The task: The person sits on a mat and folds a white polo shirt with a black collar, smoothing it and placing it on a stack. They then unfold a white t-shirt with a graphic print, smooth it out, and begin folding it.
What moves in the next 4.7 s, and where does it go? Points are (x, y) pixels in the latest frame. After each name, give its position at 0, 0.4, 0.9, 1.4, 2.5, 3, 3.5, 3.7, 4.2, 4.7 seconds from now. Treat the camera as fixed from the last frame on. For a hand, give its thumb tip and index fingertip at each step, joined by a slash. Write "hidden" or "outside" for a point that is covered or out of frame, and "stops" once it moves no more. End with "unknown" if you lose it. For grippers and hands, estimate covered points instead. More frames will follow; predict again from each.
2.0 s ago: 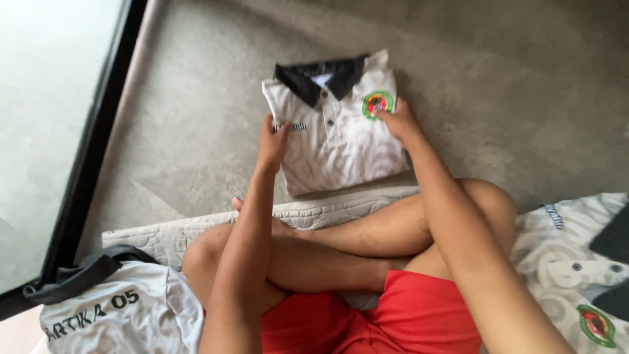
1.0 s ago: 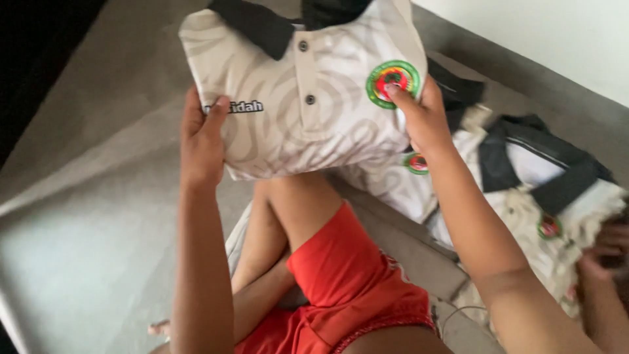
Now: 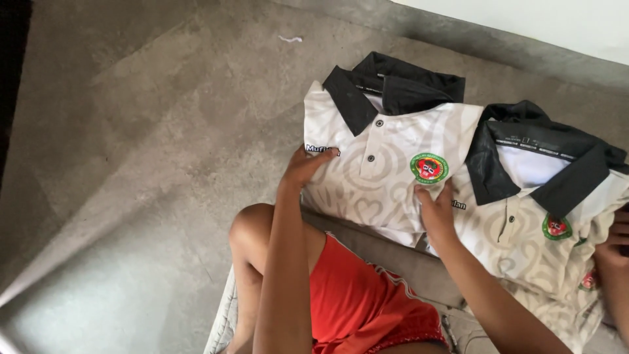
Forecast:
folded white polo shirt labeled Mufidah: (385, 157) (400, 150) (422, 139) (433, 123) (437, 133) (437, 133) (437, 133) (437, 133) (452, 157) (448, 156)
stack of folded white polos labeled Wulan: (521, 206) (521, 206) (521, 206) (521, 206) (580, 258) (588, 264) (585, 225) (564, 214) (570, 204) (570, 204)
left hand: (345, 151)/(322, 144) (372, 140)/(342, 130) (400, 112)/(378, 110) (401, 107)/(373, 102) (533, 252)/(505, 217) (543, 259)/(522, 238) (545, 221)/(505, 206) (529, 241)/(496, 203) (477, 170)/(486, 151) (467, 174)/(473, 154)
right hand: (416, 187)/(443, 172) (436, 159)/(462, 154) (462, 149)/(479, 142) (483, 174)/(495, 170) (623, 294)/outside (603, 284)/outside (588, 244)/outside (569, 235)/outside (472, 181)/(498, 151) (465, 184)/(489, 153)

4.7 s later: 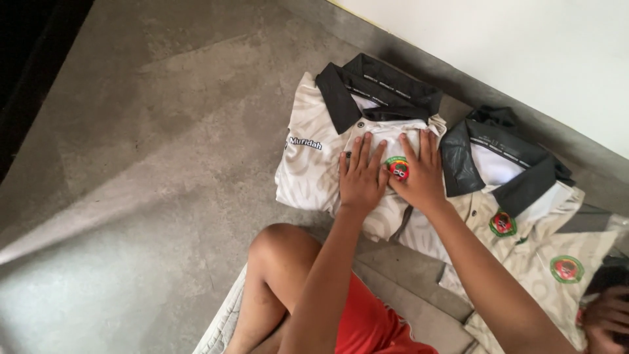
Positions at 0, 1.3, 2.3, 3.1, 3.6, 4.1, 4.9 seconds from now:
folded white polo shirt labeled Mufidah: (356, 155) (365, 263) stops
left hand: (385, 168)/(384, 142) outside outside outside outside outside outside
right hand: (390, 176)/(401, 135) outside outside outside outside outside outside

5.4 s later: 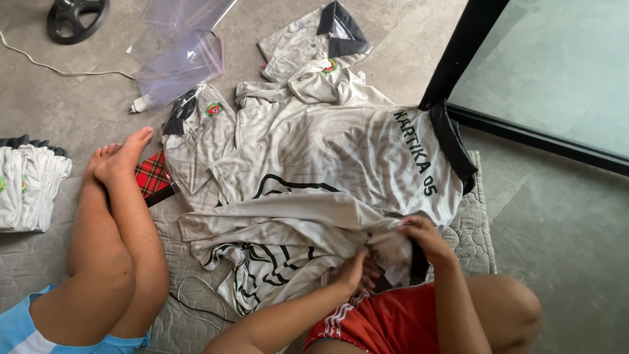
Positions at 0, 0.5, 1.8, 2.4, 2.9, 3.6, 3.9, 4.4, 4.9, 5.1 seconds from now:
white long-sleeved shirt with black graphic print: (314, 236) (308, 237) (356, 227) outside outside outside outside outside outside outside
left hand: (364, 249)/(377, 269) (368, 233)/(378, 244) (416, 201)/(406, 202) outside outside/(595, 340) (570, 345)/(550, 323) outside outside/(575, 346) outside outside
right hand: (397, 228)/(399, 225) (387, 229)/(386, 206) (479, 223)/(473, 224) outside outside/(549, 351) outside outside outside outside outside

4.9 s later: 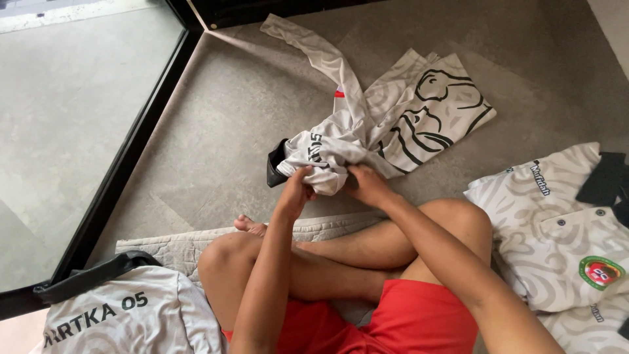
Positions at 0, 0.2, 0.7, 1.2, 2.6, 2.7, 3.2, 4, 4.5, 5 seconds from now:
white long-sleeved shirt with black graphic print: (374, 128) (371, 128) (374, 135) (374, 133) (364, 148) (364, 149) (352, 154) (344, 163) (340, 164) (347, 160)
left hand: (313, 166)/(315, 175) (299, 160)/(306, 163) (307, 164)/(322, 168) (323, 187)/(325, 173) (318, 156)/(317, 158) (317, 156)/(307, 159) (297, 152)/(292, 161) (274, 162)/(271, 165) (269, 168)/(261, 179) (303, 176)/(296, 187)
right hand: (339, 191)/(343, 169) (354, 168)/(353, 162) (331, 209)/(346, 193) (366, 170)/(365, 160) (332, 207)/(335, 197) (327, 213)/(334, 196) (343, 201)/(333, 220) (349, 223)/(339, 247) (387, 155)/(387, 144) (420, 159)/(430, 158)

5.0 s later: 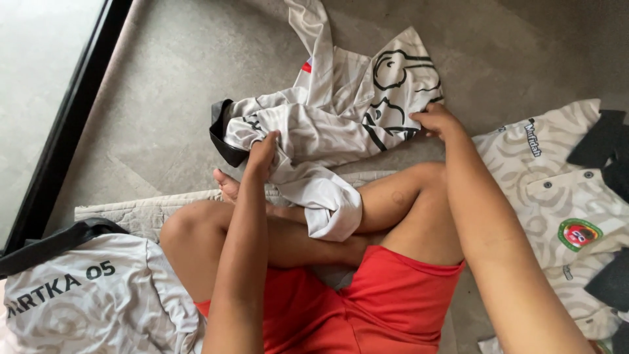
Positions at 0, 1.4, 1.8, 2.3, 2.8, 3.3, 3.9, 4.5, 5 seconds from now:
white long-sleeved shirt with black graphic print: (329, 116) (309, 90) (289, 67) (298, 76) (287, 91) (290, 94) (296, 103) (307, 80) (306, 80)
left hand: (280, 134)/(274, 146) (243, 21)/(238, 22) (282, 95)/(268, 73) (294, 141)/(291, 134) (311, 150)/(306, 132) (320, 161)/(309, 152) (331, 129)/(325, 119) (348, 133)/(336, 111) (347, 131)/(336, 108)
right hand: (409, 115)/(420, 114) (313, 47)/(316, 51) (385, 57)/(402, 32) (423, 99)/(438, 86) (420, 89)/(418, 91) (414, 106)/(424, 104) (419, 82)/(428, 81) (454, 23)/(459, 17) (358, 66)/(377, 49)

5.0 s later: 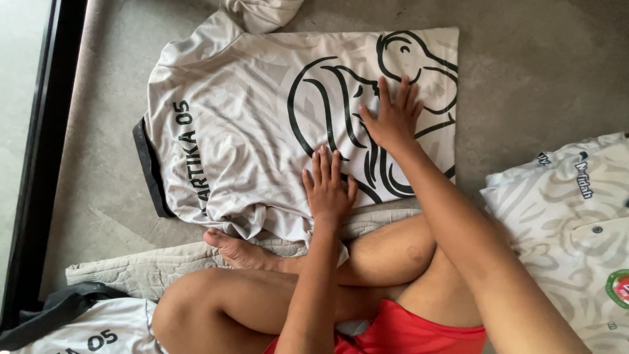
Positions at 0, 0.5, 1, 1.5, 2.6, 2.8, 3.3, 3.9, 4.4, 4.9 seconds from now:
white long-sleeved shirt with black graphic print: (300, 126) (300, 126) (300, 126) (299, 125) (293, 137) (290, 138) (282, 155) (308, 161) (302, 156) (294, 154)
left hand: (350, 178)/(336, 151) (357, 167)/(339, 139) (362, 153)/(343, 126) (435, 199)/(421, 143) (333, 144)/(339, 146) (351, 175)/(353, 180) (368, 235)/(359, 253) (313, 250)/(310, 278) (349, 205)/(344, 227) (366, 172)/(337, 162)
right hand: (360, 105)/(384, 78) (363, 95)/(379, 60) (405, 95)/(410, 71) (432, 119)/(432, 118) (396, 143)/(402, 98) (395, 142)/(382, 114) (409, 134)/(401, 106) (473, 82)/(470, 72) (382, 162)/(400, 167) (356, 157)/(357, 146)

